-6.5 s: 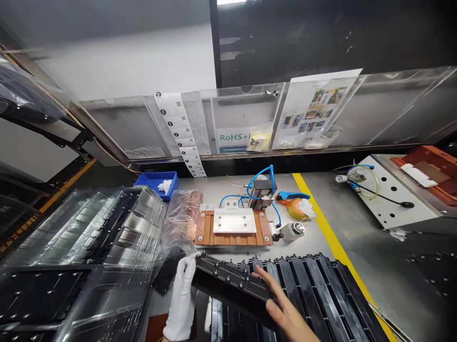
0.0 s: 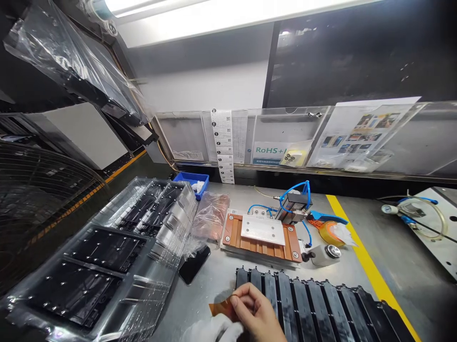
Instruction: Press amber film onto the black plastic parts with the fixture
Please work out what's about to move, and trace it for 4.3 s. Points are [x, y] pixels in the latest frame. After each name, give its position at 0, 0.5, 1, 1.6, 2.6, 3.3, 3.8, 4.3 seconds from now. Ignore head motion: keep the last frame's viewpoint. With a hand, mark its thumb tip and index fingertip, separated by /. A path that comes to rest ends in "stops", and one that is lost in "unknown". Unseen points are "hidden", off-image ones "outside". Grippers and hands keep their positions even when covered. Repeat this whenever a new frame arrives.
amber film sheet: [225, 310] [257, 283] [326, 246] [273, 298] [264, 229] stops
clear backing liner: hidden hidden [191, 297] [216, 265] hidden hidden hidden hidden
right hand: [233, 296]/[235, 302] [272, 268]/[270, 265] [337, 248]/[334, 248] [260, 275]/[260, 282] [284, 228]/[289, 240] [283, 227]/[287, 235] [297, 232]/[302, 240] [309, 243]/[308, 243]

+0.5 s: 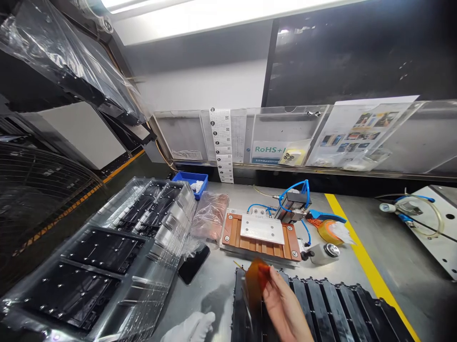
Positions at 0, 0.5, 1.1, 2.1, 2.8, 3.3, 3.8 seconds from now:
amber film sheet: [257, 283] [326, 246] [273, 298] [264, 229] stops
clear backing liner: hidden [191, 297] [215, 266] hidden hidden hidden hidden
right hand: [272, 268]/[270, 265] [336, 247]/[333, 247] [260, 275]/[260, 282] [283, 228]/[289, 239] [282, 226]/[287, 235] [296, 232]/[302, 240] [308, 242]/[307, 242]

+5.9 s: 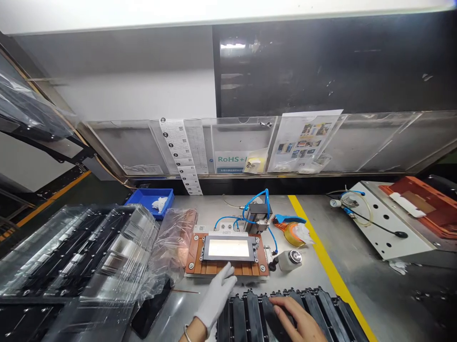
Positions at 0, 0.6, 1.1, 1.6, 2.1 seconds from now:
long black plastic part: [229, 249] [232, 248] [230, 257] [227, 322] [228, 312]
left hand: [236, 275]/[235, 265] [221, 259]/[214, 240] [211, 259]/[207, 256] unknown
right hand: [275, 307]/[268, 304] [276, 269]/[271, 262] [256, 259]/[253, 259] [270, 338]/[259, 299] [253, 339]/[251, 304]

